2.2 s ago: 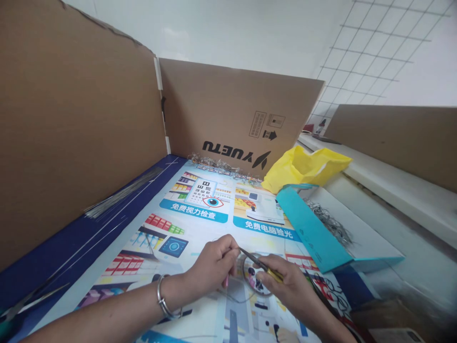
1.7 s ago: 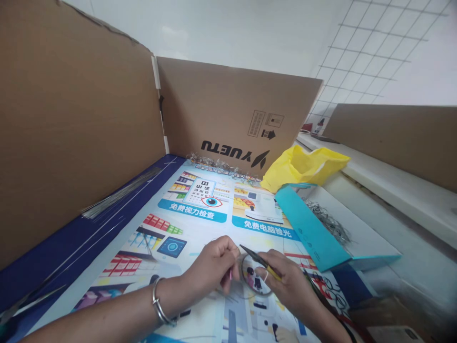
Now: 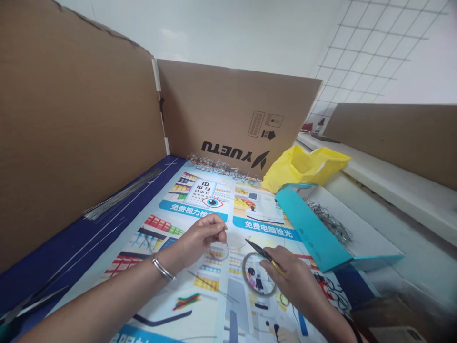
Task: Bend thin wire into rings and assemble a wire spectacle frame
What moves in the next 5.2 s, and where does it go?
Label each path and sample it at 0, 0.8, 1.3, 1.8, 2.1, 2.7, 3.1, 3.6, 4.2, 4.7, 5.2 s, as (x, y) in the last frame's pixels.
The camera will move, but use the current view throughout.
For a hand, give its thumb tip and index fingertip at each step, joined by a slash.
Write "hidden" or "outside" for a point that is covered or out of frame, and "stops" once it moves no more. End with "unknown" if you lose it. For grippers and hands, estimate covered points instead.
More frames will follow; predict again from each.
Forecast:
yellow-handled pliers: (266, 254) (263, 258) (259, 260) (257, 268) (257, 271) (258, 272) (257, 270) (257, 271) (260, 275) (257, 270) (260, 263)
thin wire ring: (233, 238) (238, 249) (237, 250) (235, 254) (234, 256) (234, 258) (234, 257) (235, 258) (236, 260) (236, 258) (236, 250)
left hand: (225, 225)/(222, 231) (237, 247)/(231, 252) (234, 247)/(231, 251) (228, 245)/(232, 252) (221, 248)/(231, 250) (221, 247)/(232, 247) (222, 247)/(233, 247) (225, 249)/(234, 248) (225, 250)/(236, 252) (231, 251)/(231, 259) (226, 251)/(227, 259)
right hand: (265, 261)/(261, 255) (264, 264)/(261, 255) (261, 267)/(258, 260) (256, 275)/(256, 280) (254, 279)/(255, 286) (256, 280)/(263, 289) (255, 280)/(261, 289) (256, 280)/(255, 288) (258, 284)/(260, 294) (261, 281)/(263, 289) (260, 271)/(255, 264)

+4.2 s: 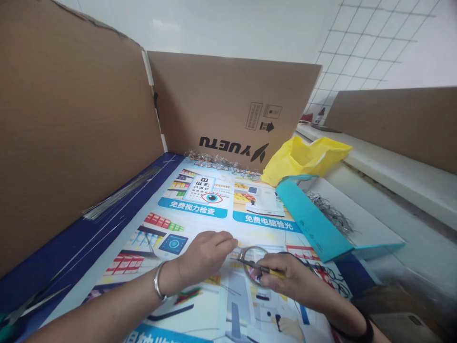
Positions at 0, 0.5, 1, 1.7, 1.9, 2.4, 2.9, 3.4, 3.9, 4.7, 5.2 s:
yellow-handled pliers: (260, 268) (258, 263) (260, 257) (256, 258) (257, 259) (255, 259) (256, 256) (255, 252) stops
thin wire ring: (236, 254) (236, 252) (236, 245) (229, 242) (229, 242) (230, 243) (235, 244) stops
left hand: (225, 245)/(236, 246) (231, 246)/(231, 254) (226, 246)/(227, 254) (231, 251)/(228, 261) (231, 251)/(228, 260) (230, 248)/(228, 257) (232, 242)/(229, 252) (230, 245)/(229, 253) (231, 243)/(228, 252) (231, 244)/(227, 254) (243, 245)/(235, 253)
right hand: (258, 277)/(261, 286) (261, 274)/(264, 281) (260, 264)/(256, 257) (260, 268)/(256, 261) (259, 269)/(256, 260) (260, 268)/(257, 260) (259, 264)/(257, 255) (260, 260)/(261, 256) (269, 259)/(260, 244) (268, 261)/(259, 244) (270, 259)/(261, 241)

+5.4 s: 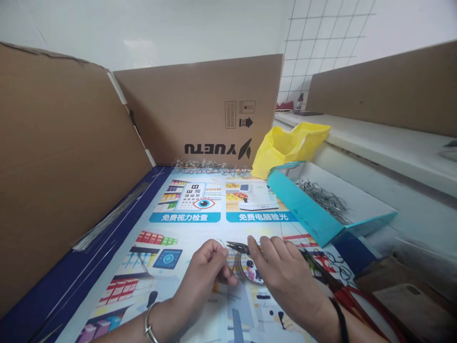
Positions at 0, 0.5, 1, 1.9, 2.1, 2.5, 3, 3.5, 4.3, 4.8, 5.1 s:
yellow-handled pliers: (245, 249) (245, 249) (246, 249) (250, 244) (251, 244) (251, 250) (252, 247) (252, 250) (250, 258) (253, 252) (254, 251)
left hand: (229, 248)/(224, 261) (228, 248)/(224, 265) (228, 247)/(224, 266) (225, 243)/(222, 258) (223, 242)/(220, 255) (228, 243)/(230, 254) (219, 237)/(221, 250) (222, 237)/(223, 249) (223, 239)/(220, 251) (216, 235)/(223, 243) (213, 232)/(221, 238)
right hand: (262, 256)/(250, 239) (262, 256)/(249, 239) (262, 255)/(249, 238) (254, 250)/(252, 238) (254, 253)/(251, 242) (255, 257)/(252, 248) (255, 253)/(254, 245) (255, 258)/(253, 253) (253, 266)/(251, 262) (250, 260)/(248, 262) (250, 258)/(249, 260)

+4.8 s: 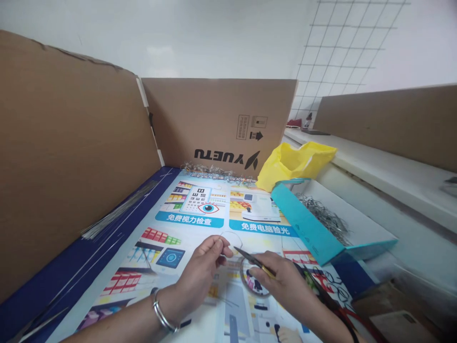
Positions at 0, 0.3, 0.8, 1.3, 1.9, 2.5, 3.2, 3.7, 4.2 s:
thin wire ring: (232, 243) (226, 244) (228, 246) (228, 248) (230, 251) (230, 256) (233, 244) stops
left hand: (223, 240)/(228, 248) (219, 236)/(225, 243) (219, 238)/(225, 245) (220, 237)/(225, 248) (226, 241)/(227, 254) (229, 247)/(230, 260) (229, 253)/(232, 252) (229, 258)/(228, 258) (229, 252)/(225, 251)
right hand: (251, 268)/(249, 270) (252, 266)/(250, 268) (252, 269)/(248, 268) (251, 272)/(252, 279) (252, 271)/(255, 281) (250, 274)/(253, 284) (253, 263)/(254, 272) (251, 267)/(247, 271) (248, 271)/(256, 283)

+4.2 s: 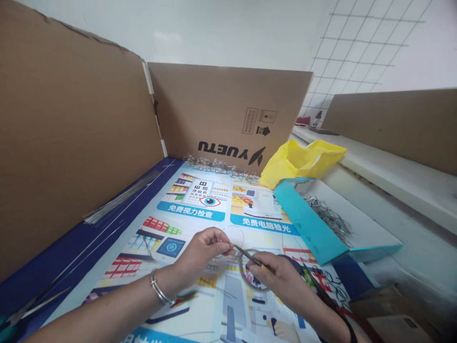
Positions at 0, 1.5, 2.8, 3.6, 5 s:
thin wire ring: (234, 238) (233, 239) (234, 240) (234, 243) (219, 229)
left hand: (231, 245)/(227, 244) (225, 235)/(225, 239) (229, 239)/(230, 238) (227, 237)/(228, 244) (220, 227)/(217, 235)
right hand: (249, 265)/(257, 278) (251, 264)/(255, 278) (249, 267)/(249, 276) (253, 262)/(250, 267) (223, 227)/(221, 229)

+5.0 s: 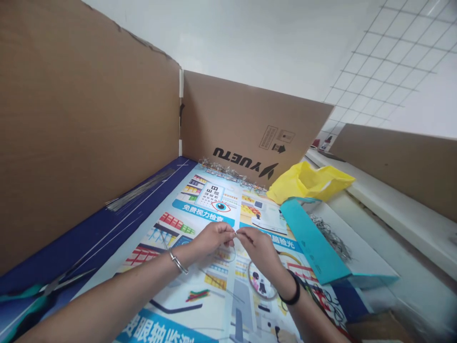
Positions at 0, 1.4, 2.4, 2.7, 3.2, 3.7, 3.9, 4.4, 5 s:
thin wire ring: (235, 235) (237, 239) (233, 234) (232, 236) (219, 237) (230, 246) (230, 246) (229, 241) (219, 236)
left hand: (238, 234)/(234, 241) (237, 239)/(234, 246) (220, 242)/(229, 233) (220, 242)/(227, 233) (216, 226)/(219, 221) (228, 255)/(230, 255) (227, 253)/(230, 253) (224, 243)/(229, 239) (213, 232)/(215, 233)
right hand: (239, 234)/(235, 236) (242, 235)/(240, 242) (247, 234)/(245, 242) (244, 239)/(243, 247) unknown

